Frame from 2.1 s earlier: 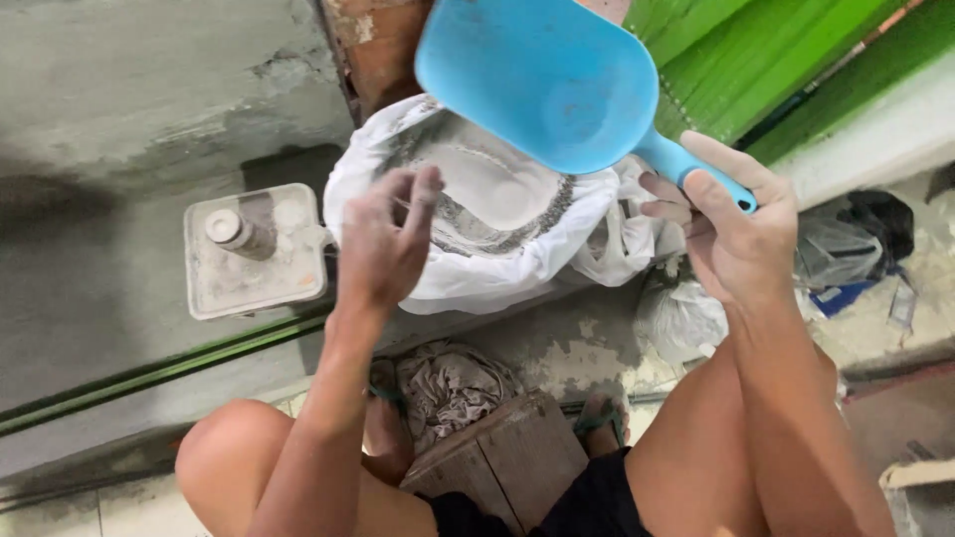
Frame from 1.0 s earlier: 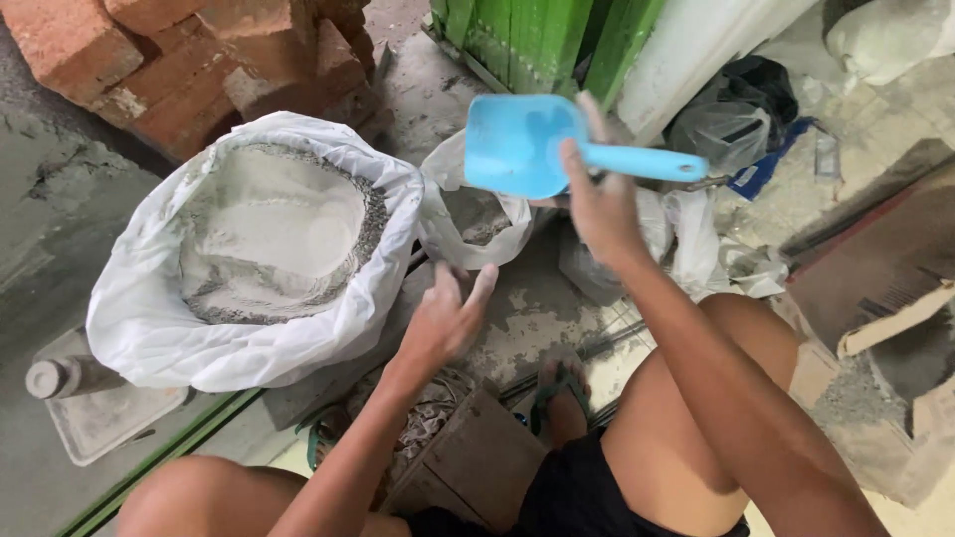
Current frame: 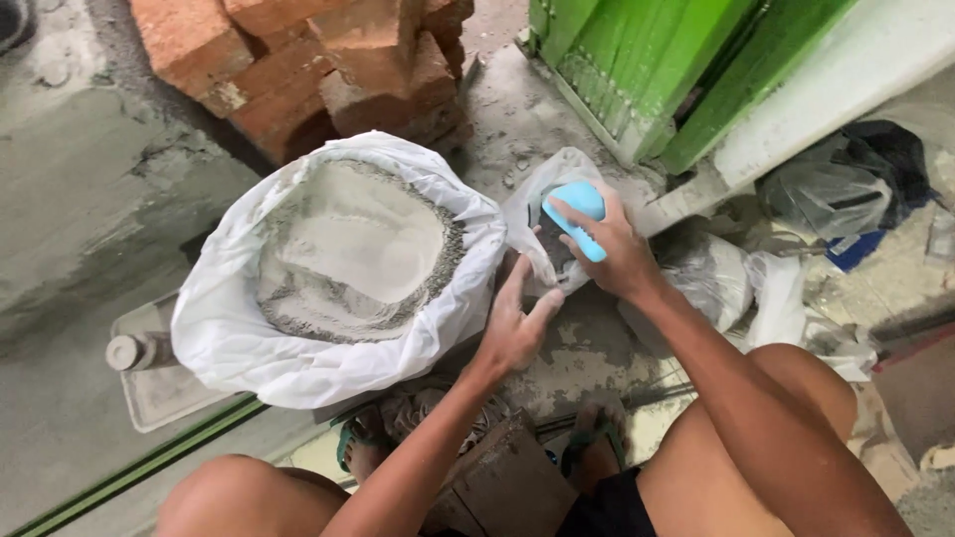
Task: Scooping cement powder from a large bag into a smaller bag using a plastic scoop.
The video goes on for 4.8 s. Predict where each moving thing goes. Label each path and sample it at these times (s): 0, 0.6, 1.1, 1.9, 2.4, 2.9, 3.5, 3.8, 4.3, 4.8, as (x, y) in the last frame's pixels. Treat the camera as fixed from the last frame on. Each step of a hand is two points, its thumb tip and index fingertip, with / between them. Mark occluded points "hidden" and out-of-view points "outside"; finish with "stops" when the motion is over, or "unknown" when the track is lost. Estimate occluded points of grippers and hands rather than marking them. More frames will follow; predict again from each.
light blue plastic scoop: (576, 212) (565, 218) (565, 224) (648, 195) (688, 174) (461, 241) (400, 232) (433, 236) (419, 257) (393, 274)
left hand: (569, 284)/(557, 250) (553, 315)/(544, 293) (554, 317)/(544, 291) (565, 311)/(541, 276) (580, 370)/(528, 295) (176, 324)/(122, 310) (206, 335)/(219, 335) (201, 336)/(214, 349) (207, 323)/(223, 337) (209, 323)/(221, 338)
right hand: (561, 234)/(551, 198) (551, 246)/(543, 211) (549, 227)/(558, 198) (700, 176)/(675, 185) (773, 156)/(710, 163) (506, 233)/(493, 229) (413, 225)/(424, 184) (455, 232)/(446, 164) (429, 269)/(447, 182) (485, 270)/(471, 250)

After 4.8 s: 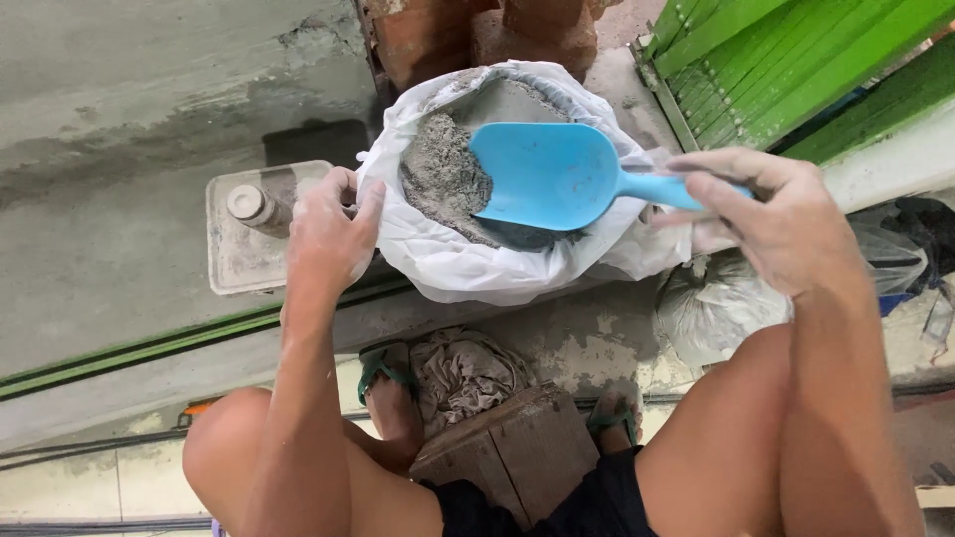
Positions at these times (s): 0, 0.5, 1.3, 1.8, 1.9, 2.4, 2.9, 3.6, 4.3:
light blue plastic scoop: (579, 179) (580, 164) (522, 178) (519, 165) (501, 188) (543, 192) (569, 153) (511, 157) (503, 189)
right hand: (688, 187)/(666, 172) (688, 228)/(677, 196) (585, 232)/(576, 193) (592, 207)/(581, 175) (569, 224)/(558, 192) (622, 225)/(609, 194) (648, 206)/(637, 170) (573, 204)/(569, 182) (580, 229)/(567, 200)

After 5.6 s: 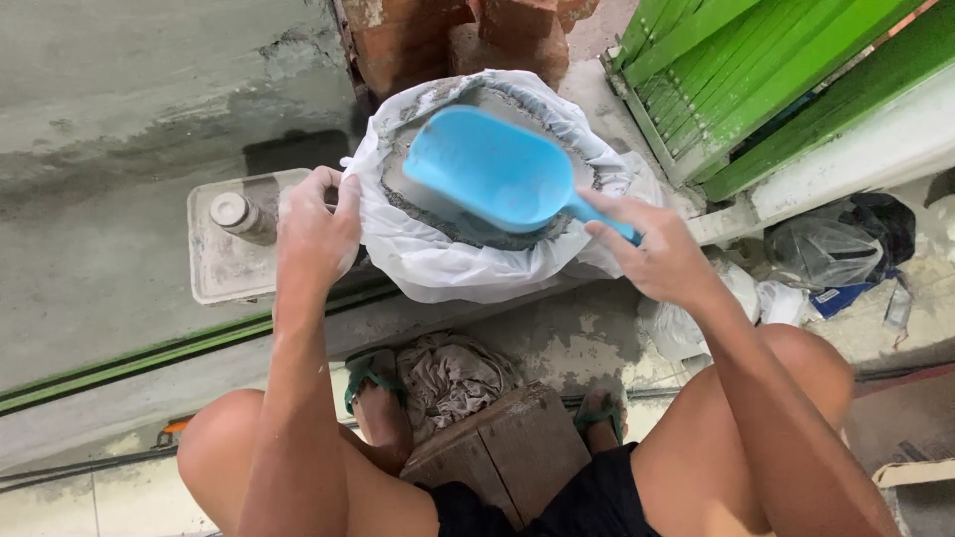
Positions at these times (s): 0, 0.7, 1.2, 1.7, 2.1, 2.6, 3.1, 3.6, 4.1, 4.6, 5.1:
light blue plastic scoop: (515, 179) (536, 149) (572, 102) (610, 101) (653, 138) (788, 201) (656, 220) (658, 189) (630, 194) (622, 197) (642, 200)
left hand: (349, 178)/(359, 193) (348, 176)/(359, 190) (348, 176)/(356, 200) (417, 151)/(399, 164) (601, 160)/(601, 204) (710, 228)/(673, 252) (662, 242)/(624, 240) (653, 253)/(640, 265) (631, 269)/(621, 277) (641, 263)/(631, 269) (636, 258)/(626, 267)
right hand: (585, 221)/(572, 189) (597, 203)/(590, 177) (643, 183)/(645, 136) (712, 180)/(717, 145) (770, 220)/(753, 183) (832, 206)/(849, 167) (645, 217)/(653, 187) (644, 207)/(638, 178) (614, 212)/(611, 186) (600, 217)/(603, 193) (638, 184)/(638, 170)

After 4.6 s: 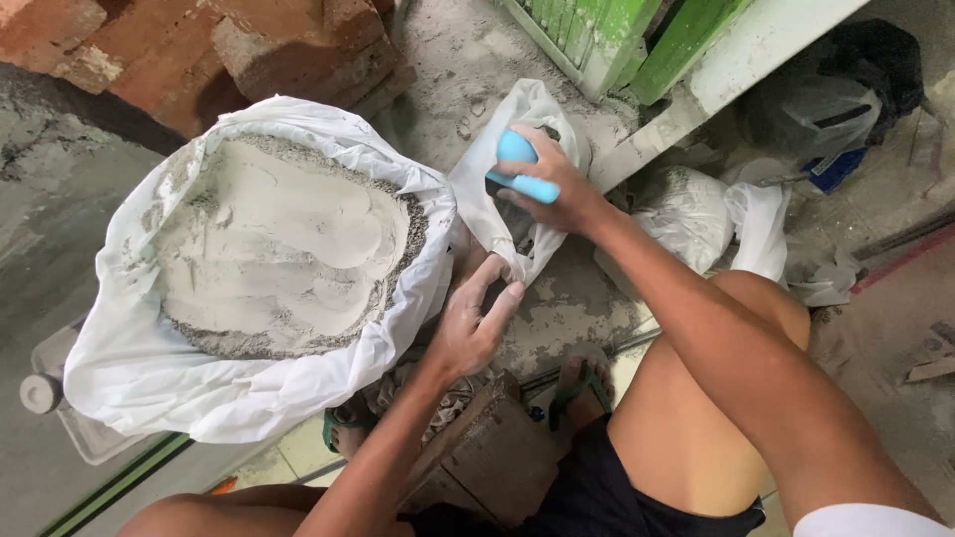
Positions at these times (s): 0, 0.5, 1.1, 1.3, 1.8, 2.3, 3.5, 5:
light blue plastic scoop: (516, 161) (530, 168) (584, 146) (609, 142) (665, 126) (573, 129) (262, 333) (548, 161)
left hand: (523, 284)/(518, 287) (517, 275)/(515, 283) (505, 264)/(503, 261) (510, 268)/(499, 254) (515, 297)/(483, 248) (459, 454)/(474, 384) (95, 341)/(89, 315) (550, 297)/(533, 269)
right hand: (498, 194)/(492, 164) (515, 155)/(516, 128) (589, 112)/(600, 137) (635, 93)/(631, 125) (734, 90)/(682, 98) (659, 115)/(592, 83) (300, 352)/(223, 362) (533, 170)/(542, 120)

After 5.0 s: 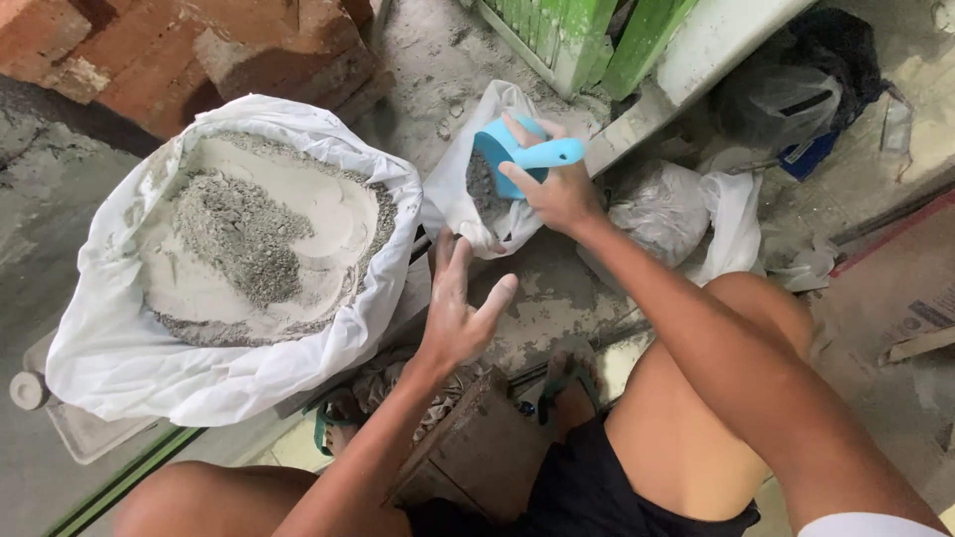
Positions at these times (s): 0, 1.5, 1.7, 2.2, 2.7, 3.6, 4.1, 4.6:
light blue plastic scoop: (518, 152) (500, 148) (490, 159) (488, 158) (494, 174) (559, 140) (622, 122) (566, 94)
left hand: (518, 277)/(502, 252) (520, 316)/(515, 267) (492, 317)/(486, 269) (489, 318)/(481, 267) (492, 311)/(483, 262) (504, 293)/(471, 240) (496, 305)/(444, 229) (323, 373)/(304, 340)
right hand: (504, 161)/(510, 114) (502, 172)/(470, 148) (487, 191)/(468, 168) (475, 186)/(464, 147) (468, 179)/(471, 145) (585, 114)/(597, 128) (686, 86)/(669, 114) (640, 85)/(606, 71)

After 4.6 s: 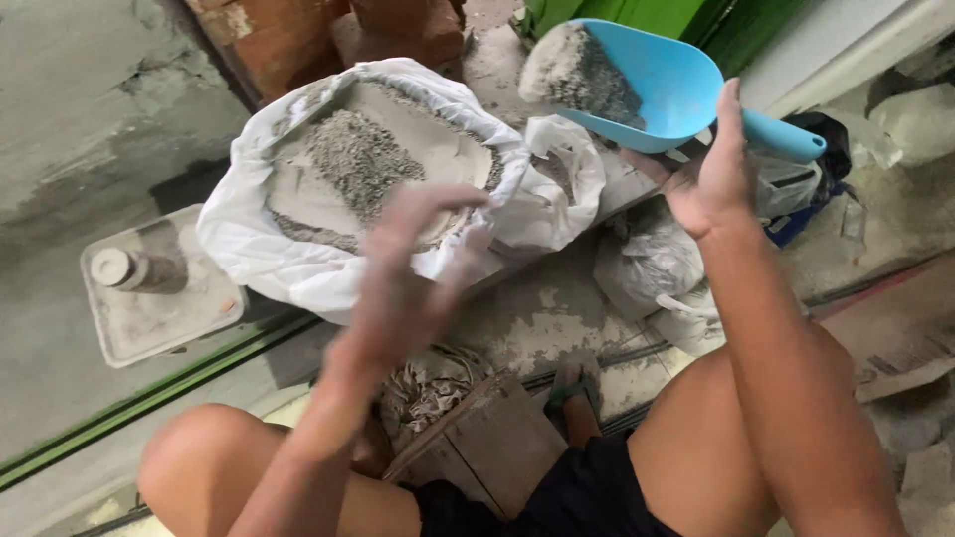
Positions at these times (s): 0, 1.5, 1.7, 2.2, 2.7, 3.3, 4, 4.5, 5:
light blue plastic scoop: (666, 95) (503, 107) (510, 117) (501, 120) (441, 150) (650, 130) (601, 164) (557, 173) (558, 181)
left hand: (488, 235)/(490, 200) (231, 222)/(239, 221) (234, 216)/(239, 218) (239, 210)/(245, 205) (240, 208)/(221, 191) (566, 289)/(513, 231) (577, 261)/(548, 233) (581, 284)/(556, 242) (580, 278)/(561, 238)
right hand: (736, 85)/(690, 90) (528, 103)/(534, 42) (519, 127)/(524, 59) (514, 143)/(522, 62) (464, 187)/(452, 113) (692, 120)/(698, 100) (600, 158)/(607, 142) (549, 194)/(545, 177) (540, 180)/(542, 160)

